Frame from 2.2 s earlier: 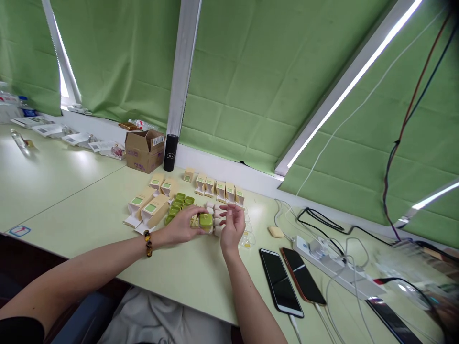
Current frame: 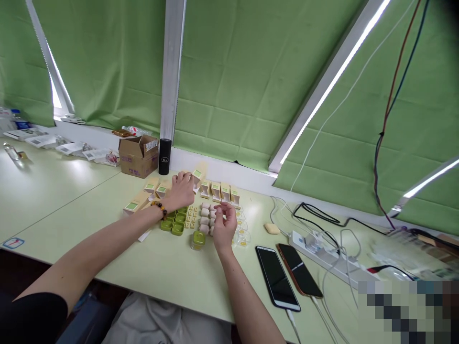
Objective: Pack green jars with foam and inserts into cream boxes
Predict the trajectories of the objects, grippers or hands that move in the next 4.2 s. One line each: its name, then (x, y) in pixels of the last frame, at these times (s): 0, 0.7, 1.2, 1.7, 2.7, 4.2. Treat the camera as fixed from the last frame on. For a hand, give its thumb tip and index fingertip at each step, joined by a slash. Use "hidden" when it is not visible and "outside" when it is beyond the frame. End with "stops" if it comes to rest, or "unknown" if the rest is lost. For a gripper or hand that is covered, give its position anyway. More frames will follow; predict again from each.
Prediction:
cream box with green label: (198, 176) (220, 198) (207, 202) (200, 219) (202, 208) (204, 207)
left hand: (190, 192)/(194, 183) (200, 215)/(204, 202) (196, 210)/(198, 195) (188, 219)/(196, 222) (192, 211)/(199, 203) (198, 220)/(202, 205)
right hand: (220, 207)/(221, 204) (218, 206)/(226, 201) (204, 213)/(212, 197) (213, 223)/(216, 211) (207, 225)/(207, 210) (208, 218)/(209, 209)

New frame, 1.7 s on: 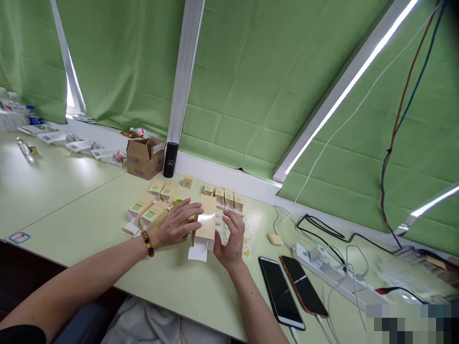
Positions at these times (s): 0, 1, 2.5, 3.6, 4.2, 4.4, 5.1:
cream box with green label: (205, 226) (207, 214) stops
left hand: (192, 224)/(200, 228) (197, 216)/(204, 209) (202, 226)/(207, 210) (200, 220)/(203, 208) stops
right hand: (218, 230)/(222, 218) (211, 232)/(212, 216) (213, 224)/(214, 215) (212, 229)/(212, 214) stops

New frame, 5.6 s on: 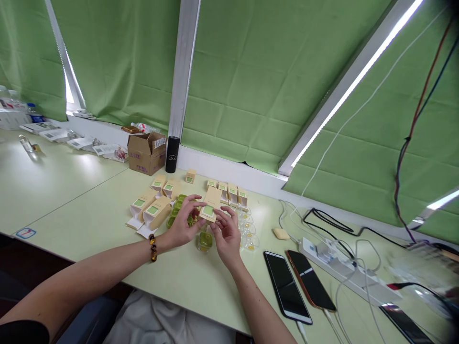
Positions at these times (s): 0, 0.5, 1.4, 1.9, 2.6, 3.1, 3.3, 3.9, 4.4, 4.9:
clear jar with green lid: (205, 243) (205, 243) (205, 243) (205, 239) (223, 230) (229, 221) (228, 220) (218, 224) (212, 226) (208, 230)
cream box with green label: (210, 205) (210, 206) (202, 200) (197, 194) (206, 218) (206, 239) (205, 240) (203, 242) stops
left hand: (205, 219)/(207, 206) (205, 218)/(206, 209) (203, 209)/(199, 198) (198, 202)/(194, 189) (198, 226)/(199, 211) (198, 248)/(201, 233) (200, 244)/(206, 220) (200, 232)/(209, 231) (193, 229)/(205, 220) (191, 231)/(206, 218)
right hand: (214, 222)/(215, 211) (215, 221)/(214, 212) (212, 234)/(210, 219) (206, 243)/(207, 232) (226, 233)/(224, 221) (234, 225)/(234, 213) (234, 225)/(234, 213) (223, 228)/(222, 216) (215, 232)/(213, 218) (212, 237)/(212, 229)

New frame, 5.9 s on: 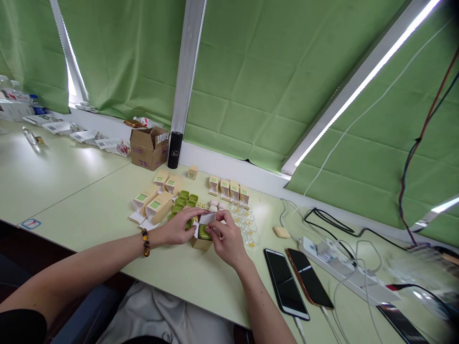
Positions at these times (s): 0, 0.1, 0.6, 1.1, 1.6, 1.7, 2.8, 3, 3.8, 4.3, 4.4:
left hand: (195, 227)/(209, 213) (195, 227)/(208, 213) (195, 226)/(209, 213) (196, 223)/(207, 214) (202, 228)/(204, 213) (202, 228)/(204, 214) (197, 232)/(202, 230) (198, 232)/(199, 233) (195, 237)/(197, 239) (193, 223)/(199, 225) (191, 223)/(197, 225)
right hand: (210, 228)/(207, 230) (210, 228)/(207, 231) (209, 229)/(207, 232) (218, 227)/(220, 213) (212, 230)/(216, 213) (211, 230)/(215, 214) (213, 235)/(211, 234) (211, 237)/(211, 237) (213, 238)/(211, 245) (214, 244)/(213, 236) (216, 244)/(215, 233)

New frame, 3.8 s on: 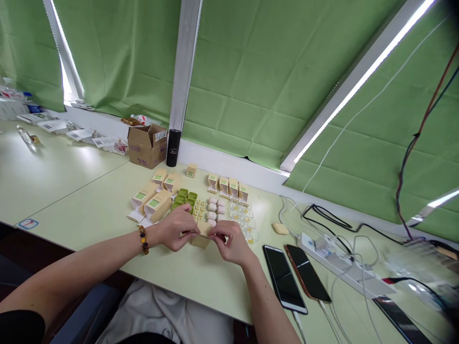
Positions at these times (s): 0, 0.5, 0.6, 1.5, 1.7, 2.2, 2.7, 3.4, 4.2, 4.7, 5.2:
cream box with green label: (202, 237) (202, 235) (202, 235) (203, 236) (203, 236) (205, 232) (196, 166) (191, 175) stops
left hand: (195, 234)/(197, 237) (192, 221)/(199, 223) (190, 221)/(196, 223) (192, 220)/(198, 219) (203, 233)/(209, 217) (204, 236)/(210, 227) (192, 171)/(198, 164) (185, 178)/(191, 174) (184, 185)/(189, 182) (186, 181)/(190, 181) (202, 189)/(204, 190)
right hand: (212, 236)/(210, 242) (213, 241)/(212, 233) (215, 241)/(214, 231) (224, 230)/(223, 223) (228, 226)/(225, 218) (227, 225)/(222, 215) (224, 226)/(218, 215) (221, 227)/(215, 215) (220, 228)/(214, 215) (220, 228)/(214, 215) (211, 229)/(206, 226)

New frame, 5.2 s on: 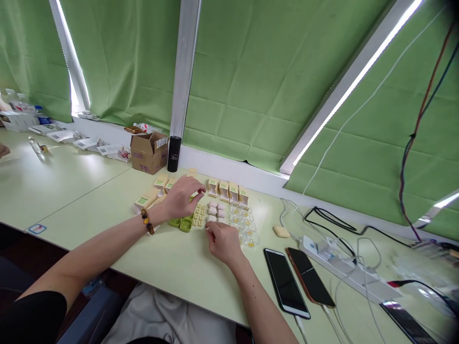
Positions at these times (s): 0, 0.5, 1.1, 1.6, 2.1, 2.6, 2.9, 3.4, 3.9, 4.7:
green square lid: (185, 226) (185, 226) (206, 219) (205, 218) (199, 204) (197, 204) (196, 203) (198, 205) (203, 215) (206, 220)
small pale yellow insert: (199, 224) hidden hidden hidden hidden (200, 223) (200, 225) (205, 223) (215, 214) (211, 220)
left hand: (201, 193)/(203, 194) (191, 204)/(191, 209) (195, 221)/(208, 211) (202, 223)/(213, 211) (196, 203)/(203, 196) (193, 201)/(200, 196) (193, 199)/(199, 196) (195, 201)/(200, 198) (203, 209)/(208, 209) (207, 217)/(212, 214)
right hand: (211, 233)/(207, 230) (195, 236)/(191, 234) (215, 220)/(214, 225) (217, 217)/(212, 219) (205, 231)/(200, 231) (205, 233)/(199, 231) (205, 228)/(200, 228) (208, 222)/(206, 220) (219, 215)/(217, 215) (213, 223)/(208, 221)

